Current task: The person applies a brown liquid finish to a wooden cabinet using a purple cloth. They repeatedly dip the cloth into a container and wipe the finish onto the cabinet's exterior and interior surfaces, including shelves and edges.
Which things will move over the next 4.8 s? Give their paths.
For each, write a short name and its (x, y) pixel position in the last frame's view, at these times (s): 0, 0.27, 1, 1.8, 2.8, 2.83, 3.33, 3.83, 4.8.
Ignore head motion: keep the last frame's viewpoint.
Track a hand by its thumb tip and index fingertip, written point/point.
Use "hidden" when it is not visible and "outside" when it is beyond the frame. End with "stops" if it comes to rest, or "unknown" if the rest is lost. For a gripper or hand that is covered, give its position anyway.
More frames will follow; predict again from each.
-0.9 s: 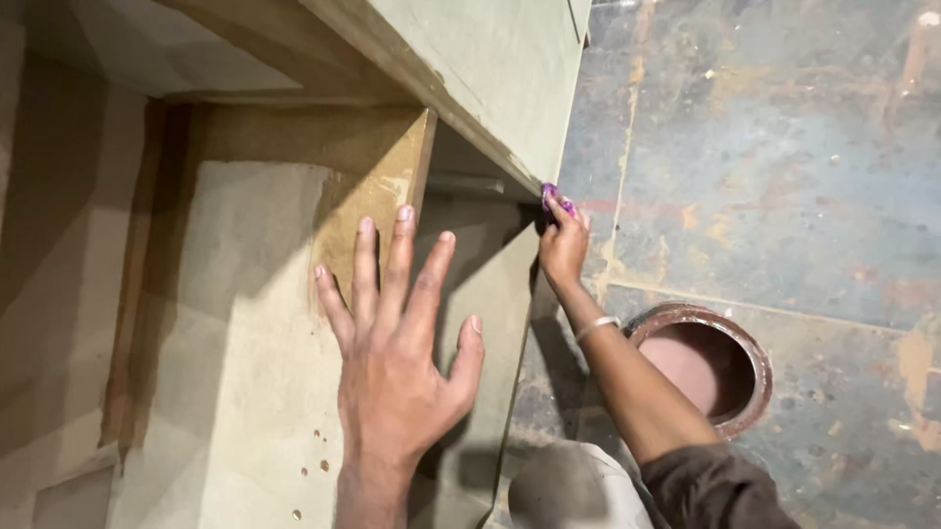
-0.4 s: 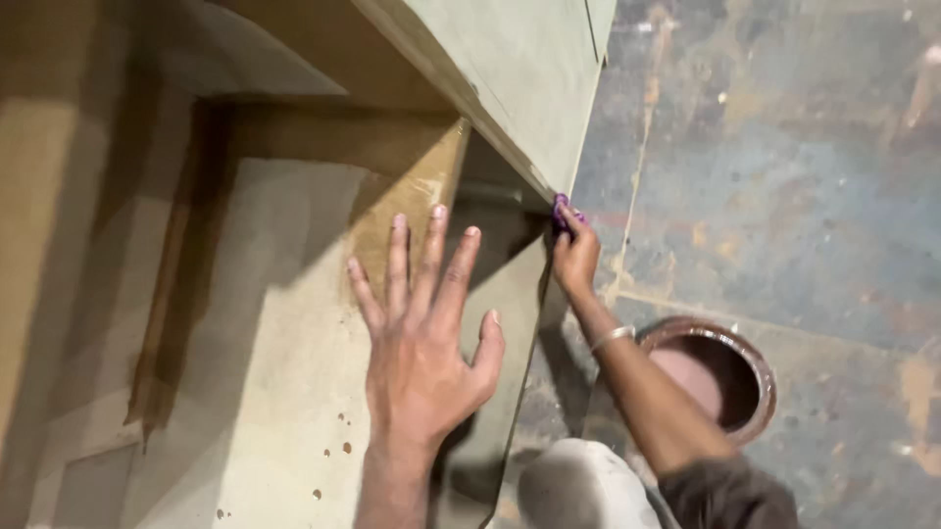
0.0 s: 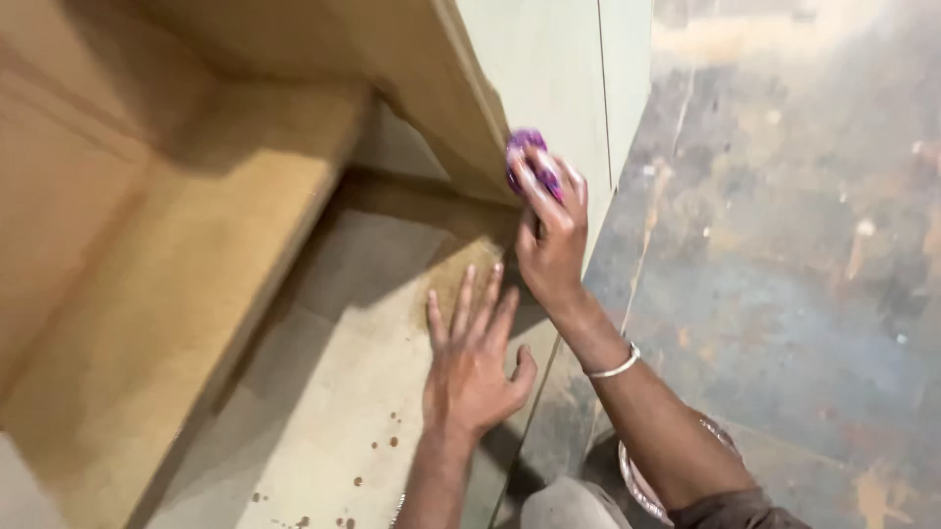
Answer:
purple cloth: (529, 162) outside (684, 429) (757, 453) outside outside outside outside outside
left hand: (523, 351)/(511, 285) (516, 364)/(506, 296) (515, 356)/(507, 293) (451, 403)/(440, 353) outside outside outside outside outside
right hand: (536, 209)/(515, 156) (437, 23)/outside (686, 442)/(685, 436) (732, 426)/(727, 409) outside outside outside outside (45, 517)/(6, 512)

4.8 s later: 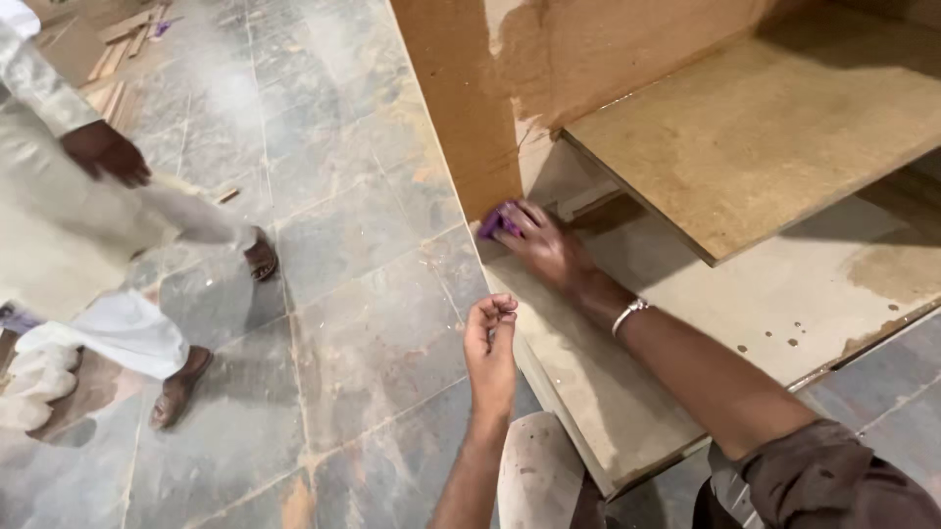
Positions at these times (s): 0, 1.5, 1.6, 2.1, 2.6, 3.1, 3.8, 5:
purple cloth: (500, 222) (527, 228) (568, 199) (470, 190) (567, 196) (558, 173) hidden (876, 389)
left hand: (508, 315)/(508, 301) (430, 328)/(422, 310) (425, 336)/(419, 318) (384, 337)/(382, 316) (423, 345)/(423, 329) (544, 279)/(535, 255) (613, 268)/(607, 235) (701, 310)/(705, 281)
right hand: (523, 207)/(499, 186) (512, 242)/(536, 217) (543, 216)/(568, 193) (443, 229)/(471, 187) (534, 218)/(559, 189) (535, 212)/(549, 176) (611, 158)/(628, 121) (889, 406)/(872, 372)

